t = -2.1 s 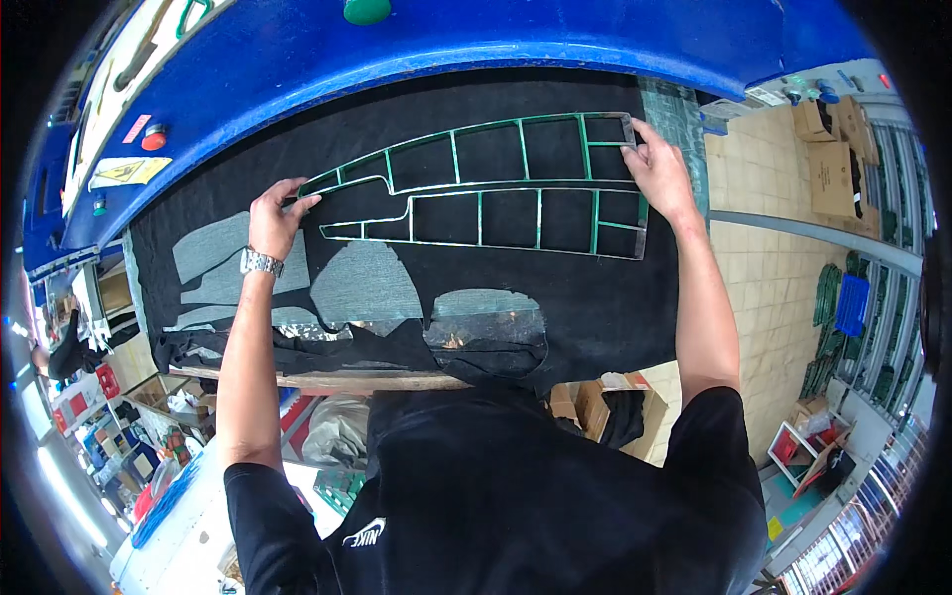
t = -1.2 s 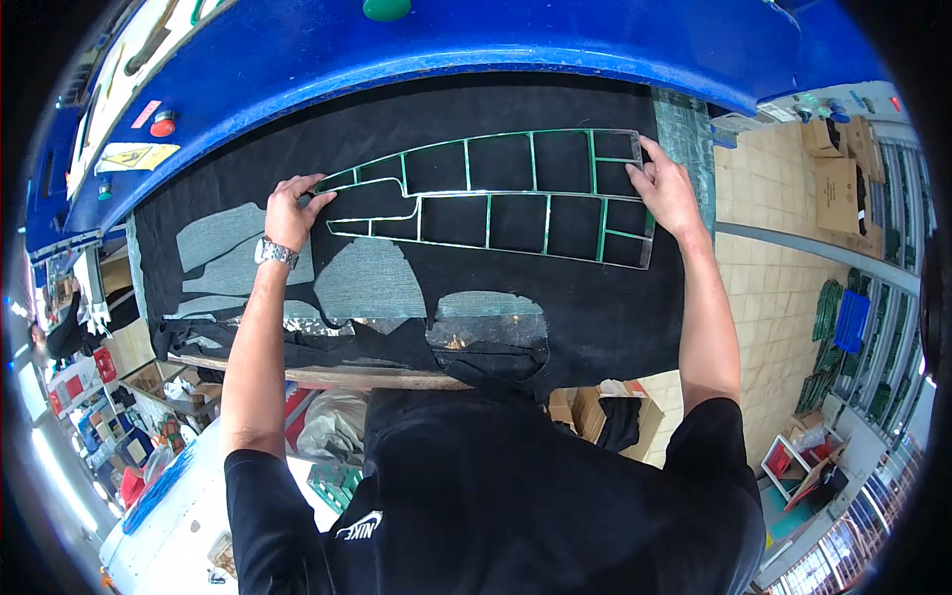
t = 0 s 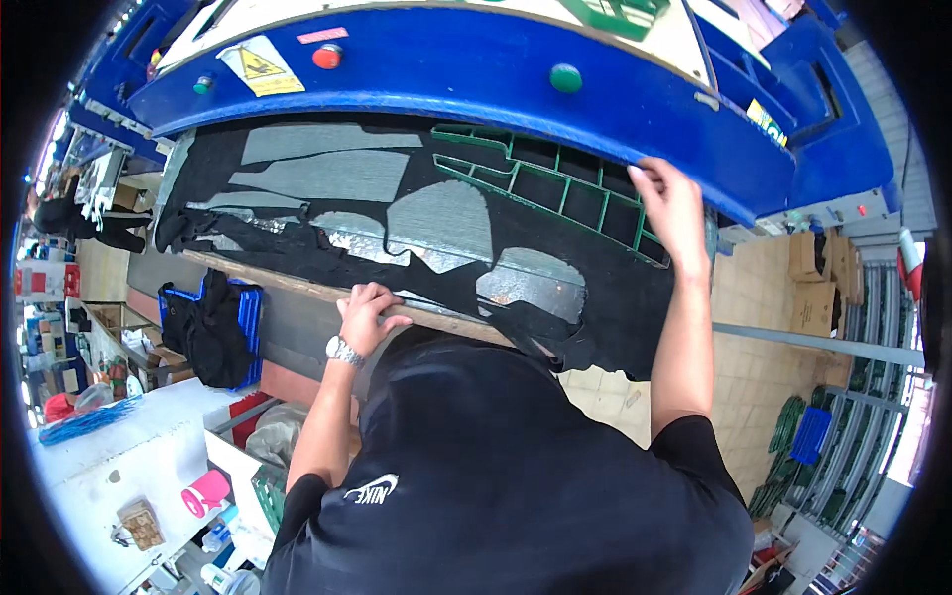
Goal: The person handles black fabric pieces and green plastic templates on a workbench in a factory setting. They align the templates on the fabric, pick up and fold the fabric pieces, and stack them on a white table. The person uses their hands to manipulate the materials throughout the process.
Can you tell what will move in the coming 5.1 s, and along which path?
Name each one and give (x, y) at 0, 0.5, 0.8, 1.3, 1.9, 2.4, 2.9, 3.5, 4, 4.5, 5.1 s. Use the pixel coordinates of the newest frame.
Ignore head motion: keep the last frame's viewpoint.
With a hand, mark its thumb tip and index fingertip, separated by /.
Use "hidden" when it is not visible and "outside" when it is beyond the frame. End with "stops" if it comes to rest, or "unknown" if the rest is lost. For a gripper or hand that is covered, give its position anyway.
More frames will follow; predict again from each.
green ladder-shaped cutting template: (568, 199) (568, 199) (568, 199) (568, 199) (568, 199) (538, 305) (524, 274) (511, 375) (523, 368) (517, 348) (517, 348)
long tapered black fabric piece: hidden hidden hidden hidden hidden hidden hidden (534, 299) (518, 303) (499, 310) (472, 310)
sliding cutting board with wooden edge: (431, 231) (408, 220) (385, 220) (385, 210) (397, 260) (309, 256) stops
left hand: (408, 325)/(397, 306) (428, 285)/(419, 267) (436, 268)/(426, 251) (436, 252)/(427, 237) (409, 301)/(405, 295) (412, 226)/(407, 221) (420, 206)/(423, 212) (464, 268)/(452, 244) (473, 288)/(469, 274) (416, 303)/(414, 296) (446, 355)/(443, 332)
right hand: (635, 172)/(641, 166) (570, 180)/(573, 195) (528, 302)/(544, 284) (536, 290)/(548, 270) (520, 354)/(529, 333) (519, 318)/(525, 311) (546, 348)/(554, 343) (506, 397)/(503, 392) (498, 396)/(500, 389) (520, 310)/(522, 296) (481, 302)/(480, 287)

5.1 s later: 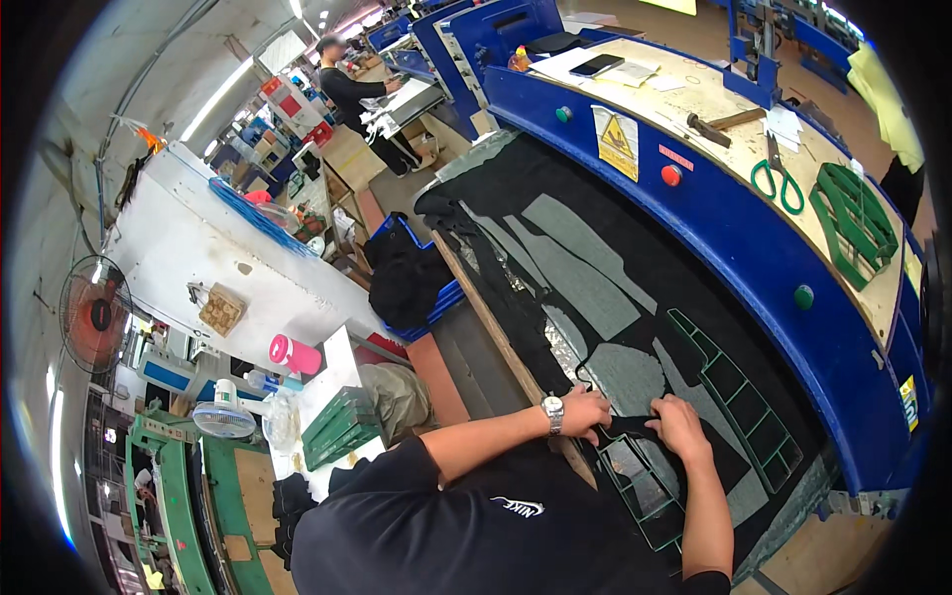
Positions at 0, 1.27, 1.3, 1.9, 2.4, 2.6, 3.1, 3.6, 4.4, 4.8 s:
green ladder-shaped cutting template: (741, 402) (741, 402) (741, 402) (741, 402) (741, 402) (741, 402) (750, 373) (774, 378) (755, 398) (772, 416)
long tapered black fabric piece: (640, 427) (562, 313) (556, 312) (537, 304) (532, 303) (538, 289) stops
long tapered black fabric piece: hidden hidden hidden hidden hidden hidden hidden (743, 387) (560, 322) (536, 303)
left hand: (591, 445)/(604, 427) (589, 313)/(605, 278) (576, 317)/(595, 274) (501, 337)/(512, 338) (476, 361)/(478, 364) (465, 359)/(465, 362) (632, 319)/(638, 303) (737, 405)/(752, 369) (569, 292)/(580, 303) (552, 305)/(561, 309)
right hand: (650, 426)/(659, 415) (583, 298)/(584, 287) (581, 289)/(580, 275) (625, 266)/(626, 277) (620, 235)/(626, 235) (649, 287)/(661, 271) (734, 386)/(757, 345) (760, 407)/(791, 365) (682, 339)/(697, 314) (568, 243)/(571, 243)

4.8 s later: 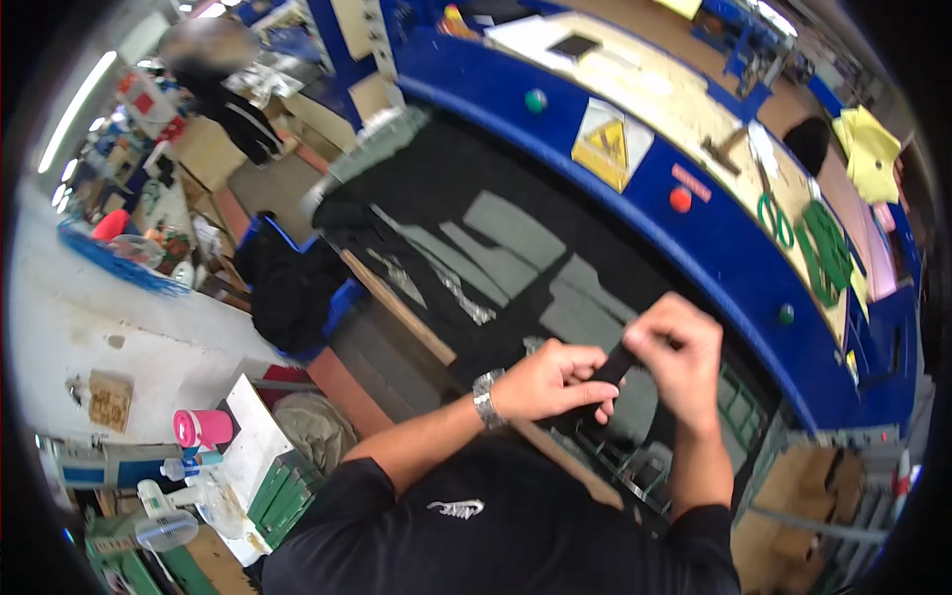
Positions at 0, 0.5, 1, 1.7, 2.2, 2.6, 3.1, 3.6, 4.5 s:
long tapered black fabric piece: (513, 323) (513, 323) (513, 323) (498, 324) (454, 335) (483, 301) (443, 311) (384, 393) (400, 437)
long tapered black fabric piece: (595, 399) (503, 351) (503, 350) (503, 327) (462, 334) (487, 301) (444, 311) (385, 392) (400, 437)
left hand: (610, 395)/(612, 391) (450, 398)/(466, 384) (452, 405)/(459, 402) (460, 353)/(459, 334) (480, 376)/(504, 369) (470, 378)/(476, 373) (429, 407)/(432, 403) (391, 465)/(394, 460) (385, 500)/(387, 502)
right hand: (637, 329)/(639, 328) (602, 262)/(602, 268) (579, 255)/(587, 258) (560, 234)/(572, 234) (475, 276)/(466, 266) (542, 171)/(557, 161) (489, 163)/(499, 155) (385, 256)/(387, 246) (411, 344)/(414, 342)

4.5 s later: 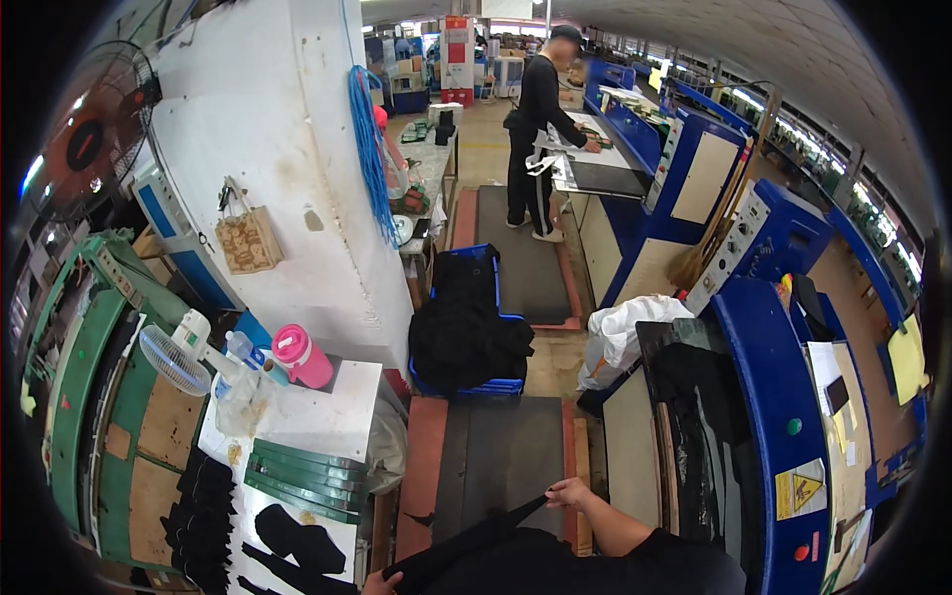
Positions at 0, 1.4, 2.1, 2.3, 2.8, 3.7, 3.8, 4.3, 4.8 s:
long tapered black fabric piece: (464, 543) (364, 568) outside outside outside hidden hidden hidden hidden
long tapered black fabric piece: (464, 543) (367, 566) outside outside outside hidden hidden hidden hidden
left hand: (399, 568)/(394, 567) outside outside outside outside (544, 538)/(559, 538) (564, 535)/(579, 536) (622, 511)/(628, 513) (595, 496)/(594, 492)
right hand: (544, 493)/(546, 492) (323, 475)/(321, 470) (227, 574)/(221, 567) (283, 586)/(279, 575) (512, 492)/(520, 483) outside outside outside outside

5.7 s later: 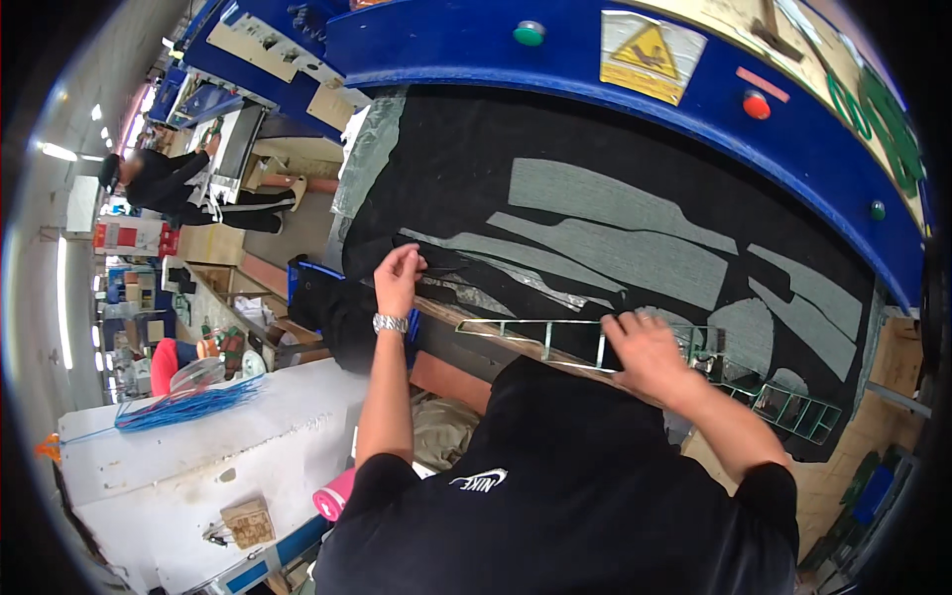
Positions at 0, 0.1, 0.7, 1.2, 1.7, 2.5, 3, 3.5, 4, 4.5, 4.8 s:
green ladder-shaped cutting template: (595, 345) (574, 343) (580, 342) (588, 347) stops
large black fabric sheet with cutouts: (610, 223) (610, 223) (610, 223) (588, 212) (581, 223) (578, 227) (595, 242) (625, 264) (654, 268) (657, 268) (647, 265)
left hand: (414, 254)/(418, 249) (398, 229)/(402, 224) (389, 198)/(374, 184) (388, 198)/(369, 193) (380, 198)/(364, 203) (349, 253)/(343, 260) (349, 265)/(336, 261) (495, 292)/(486, 272) (676, 322)/(671, 287) (690, 328)/(677, 290) (690, 331)/(681, 294)
right hand: (622, 374)/(614, 319) (591, 376)/(583, 322) (583, 378)/(595, 324) (724, 240)/(745, 244) (743, 246)/(761, 255) (719, 309)/(733, 328) (730, 328)/(737, 343) (853, 323)/(859, 336) (847, 305)/(848, 320) (837, 343)/(839, 356) (848, 326)/(852, 340)

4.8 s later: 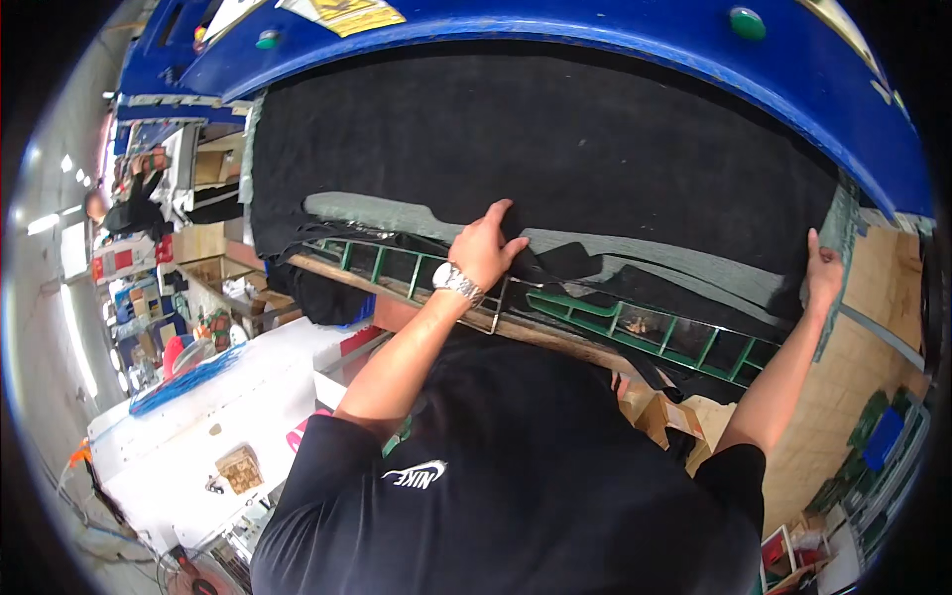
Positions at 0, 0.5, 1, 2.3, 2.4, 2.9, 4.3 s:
green ladder-shaped cutting template: (405, 272) (405, 272) (405, 272) (379, 225) (388, 175) (371, 163) (389, 169)
left hand: (526, 242)/(508, 202) (525, 246)/(518, 214) (405, 226)/(399, 208) (300, 168)/(298, 149) (300, 167)/(298, 148) (304, 176)/(301, 157) (314, 183)/(304, 159)
right hand: (808, 235)/(819, 255) (814, 252)/(824, 262) (520, 263)/(526, 242) (411, 295)/(401, 216) (415, 223)/(398, 157) (390, 190)/(374, 145) (459, 212)/(483, 171)

